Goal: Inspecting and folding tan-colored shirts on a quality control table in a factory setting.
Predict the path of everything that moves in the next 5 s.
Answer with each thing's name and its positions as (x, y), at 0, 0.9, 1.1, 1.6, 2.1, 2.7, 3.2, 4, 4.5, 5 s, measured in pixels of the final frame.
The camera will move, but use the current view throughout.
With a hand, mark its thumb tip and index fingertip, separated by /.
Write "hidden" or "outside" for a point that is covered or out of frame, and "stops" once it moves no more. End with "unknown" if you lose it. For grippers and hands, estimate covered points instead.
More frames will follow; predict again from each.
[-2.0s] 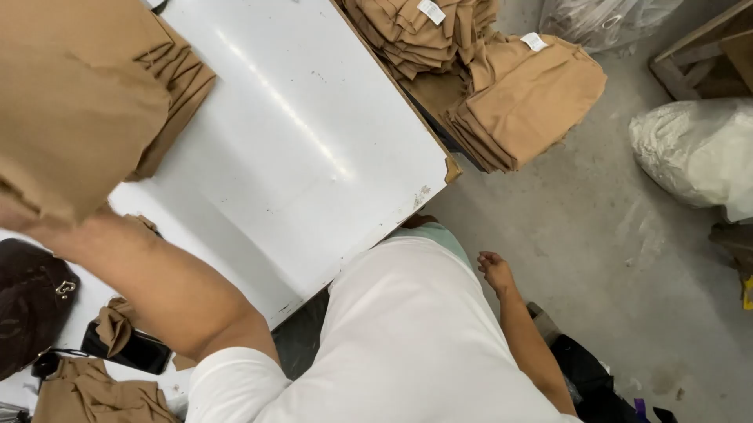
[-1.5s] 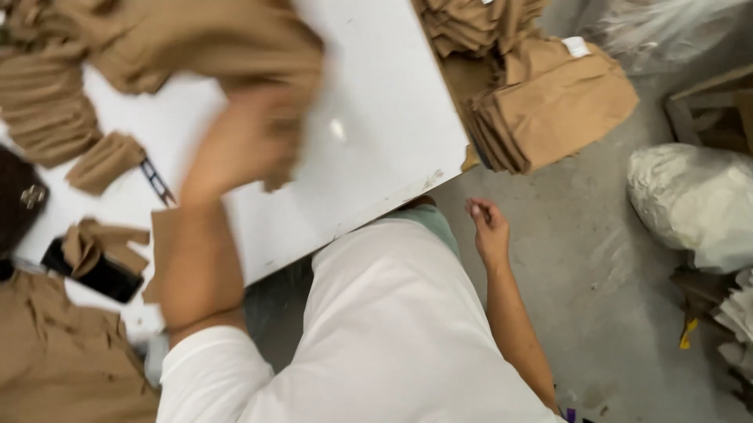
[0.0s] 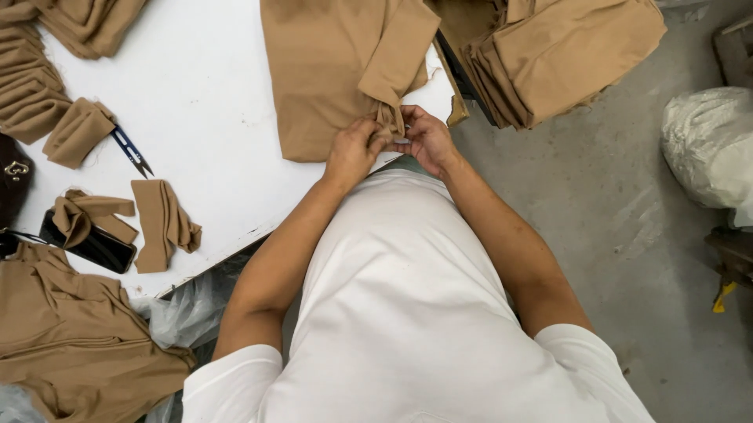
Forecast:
bundle of tan shirts: (335, 71) (311, 112) (304, 104) (306, 100) (299, 94) (296, 106) (295, 105) (302, 105) (296, 112) (304, 109)
stack of tan ribbed strips: (398, 53) (344, 77) (344, 77) (344, 77) (337, 71) (320, 93) (307, 109) (307, 109) (307, 109) (319, 95)
left hand: (389, 140)/(382, 125) (254, 181)/(220, 191) (265, 139)/(229, 131) (259, 134)/(239, 132) (315, 77)/(297, 76) (306, 96)/(302, 89) (352, 35)/(337, 49) (361, 77)/(341, 41) (375, 87)/(383, 69) (306, 108)/(287, 100)
right hand: (409, 130)/(396, 111) (425, 97)/(425, 65) (378, 92)/(379, 47) (408, 46)/(433, 7) (410, 9)/(411, 13) (349, 97)/(351, 85) (400, 24)/(389, 24) (405, 28)/(380, 26) (402, 44)/(394, 34) (387, 55)/(382, 25)

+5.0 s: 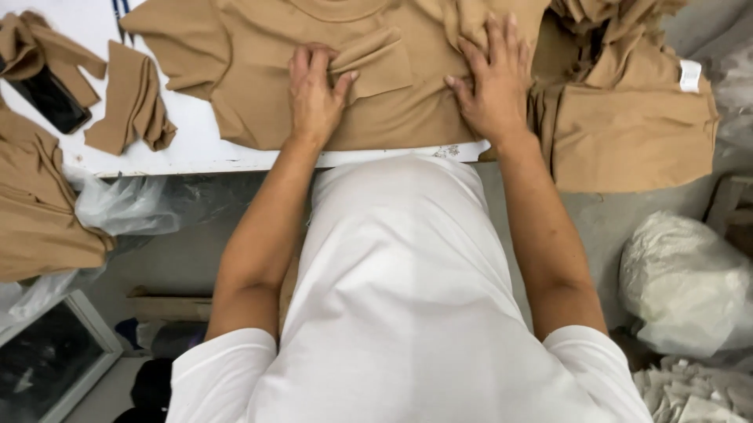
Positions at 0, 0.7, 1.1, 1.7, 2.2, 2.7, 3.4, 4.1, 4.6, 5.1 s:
bundle of tan shirts: (347, 65) (343, 55) (343, 55) (343, 55) (309, 61) (338, 73) (325, 66) (331, 54) (320, 45) (344, 44)
stack of tan ribbed strips: (372, 65) (369, 83) (351, 78) (374, 60) stops
left hand: (351, 72)/(336, 52) (349, 100)/(350, 65) (300, 86)/(270, 56) (271, 66)/(227, 36) (164, 62)/(158, 60) (281, 84)/(265, 62) (232, 57)/(237, 42) (235, 34)/(236, 34) (189, 31)/(193, 12) (249, 61)/(260, 38)
right hand: (463, 64)/(475, 30) (402, 48)/(403, 23) (427, 49)/(455, 10) (396, 101)/(411, 53) (330, 136)/(325, 120) (286, 65)/(276, 61) (257, 68)/(260, 43) (300, 41)/(274, 29) (299, 66)/(278, 48) (331, 51)/(306, 34)

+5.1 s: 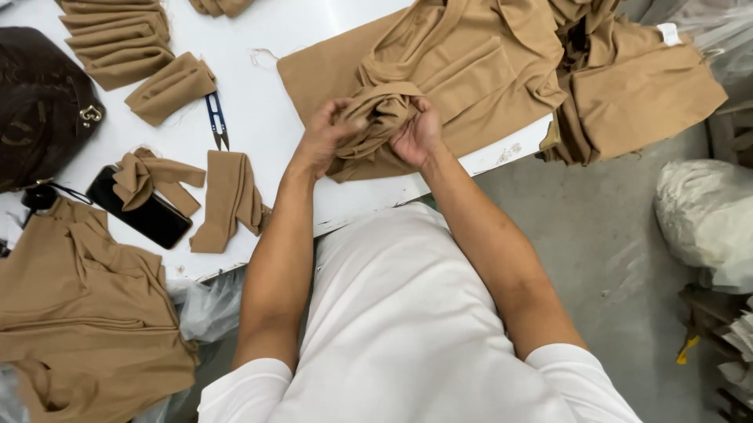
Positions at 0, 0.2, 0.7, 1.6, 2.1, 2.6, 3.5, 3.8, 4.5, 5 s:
bundle of tan shirts: (429, 82) (434, 89) (439, 92) (428, 104) (428, 109) (434, 111) (443, 86) (455, 76) (467, 69) (464, 69)
left hand: (361, 118)/(357, 101) (355, 71)/(361, 74) (389, 93)/(397, 86) (373, 86)/(368, 95) (357, 70)/(358, 90) (365, 85)/(363, 95) (383, 86)/(383, 89) (385, 74)/(383, 92) (364, 82)/(366, 98) (358, 98)/(353, 97)
right hand: (407, 96)/(379, 92) (417, 93)/(384, 92) (431, 107)/(425, 86) (432, 95)/(420, 91) (419, 141)/(418, 101) (419, 140)/(421, 106) (418, 75)/(395, 76) (414, 75)/(394, 76) stops

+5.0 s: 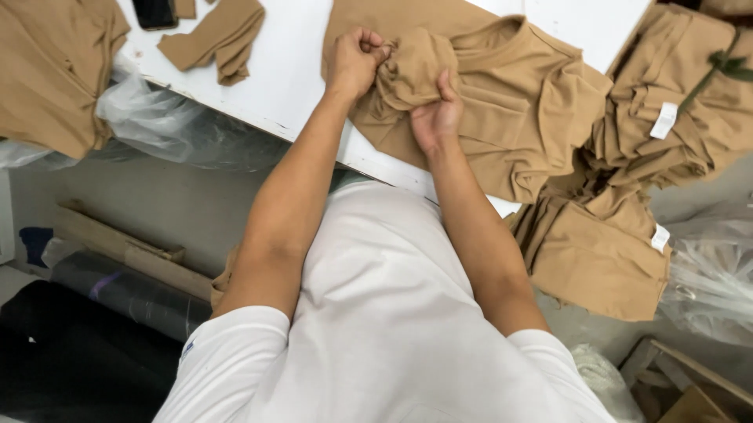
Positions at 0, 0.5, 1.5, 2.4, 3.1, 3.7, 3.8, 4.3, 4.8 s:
bundle of tan shirts: (471, 100) (460, 88) (452, 99) (422, 80) (438, 74) stops
left hand: (382, 51)/(379, 47) (365, 50)/(362, 28) unknown
right hand: (441, 68)/(425, 56) (403, 65)/(402, 34) (408, 153)/(433, 131) (379, 3)/outside (416, 132)/(448, 106) (412, 129)/(457, 111) (411, 130)/(455, 113) (390, 140)/(424, 111) (456, 197)/(482, 196)

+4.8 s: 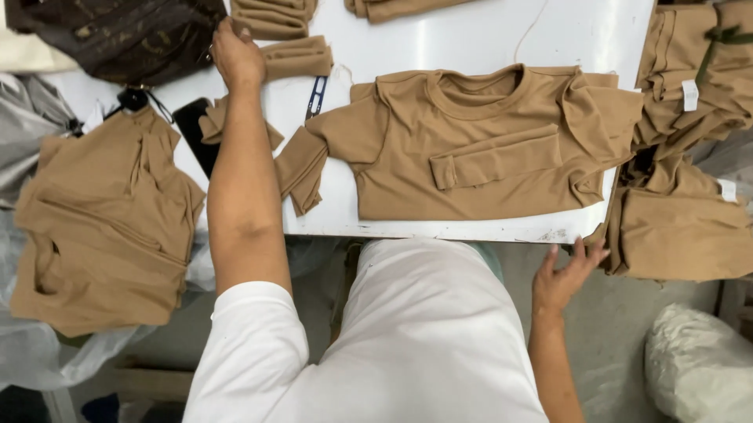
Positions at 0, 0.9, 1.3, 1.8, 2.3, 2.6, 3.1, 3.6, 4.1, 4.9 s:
bundle of tan shirts: (482, 143) (482, 143) (482, 143) (482, 143) (482, 143) (482, 143) (469, 141) (467, 154) (466, 169) (457, 161)
single tan ribbed cuff strip: hidden (276, 20) outside (288, 21) (294, 28) (334, 19) (503, 164) (505, 161) (501, 166) hidden
left hand: (238, 33)/(228, 19) (250, 7)/outside outside (277, 19)/(278, 14) (287, 60)/(293, 43) (326, 30)/(336, 33) (474, 157)/(461, 149) (476, 169)/(464, 149) (485, 167)/(466, 146) (505, 152)/(502, 154)
right hand: (554, 245)/(577, 235) (555, 278)/(569, 272) (566, 282)/(571, 277) (563, 304)/(568, 301) (561, 287)/(569, 281) (593, 247)/(599, 236) (613, 139)/(618, 130) unknown

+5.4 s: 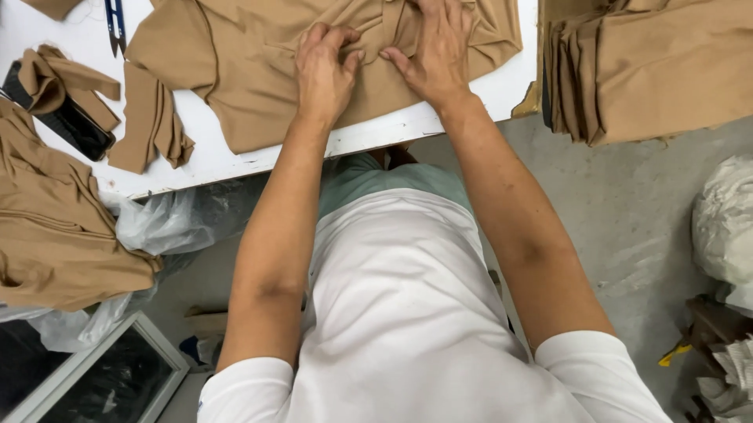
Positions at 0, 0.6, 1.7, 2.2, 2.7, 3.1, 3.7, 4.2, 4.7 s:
bundle of tan shirts: (341, 56) (328, 29) (309, 30) (320, 33) (327, 40) (319, 51) (317, 56) (330, 34) (330, 34)
stack of tan ribbed strips: (353, 29) (308, 37) (329, 26) stops
single tan ribbed cuff strip: hidden hidden (363, 35) (343, 46) (343, 46) (354, 45) (371, 42) (423, 81) (440, 85)
left hand: (359, 53)/(357, 36) (359, 64)/(358, 47) (356, 52)/(347, 33) outside outside outside (356, 57)/(351, 49) (419, 79)/(403, 83) (404, 72)/(397, 76)
right hand: (377, 47)/outside (388, 43)/(401, 16) (435, 7)/outside outside outside outside outside (490, 42)/(441, 42) (508, 67)/(502, 83)

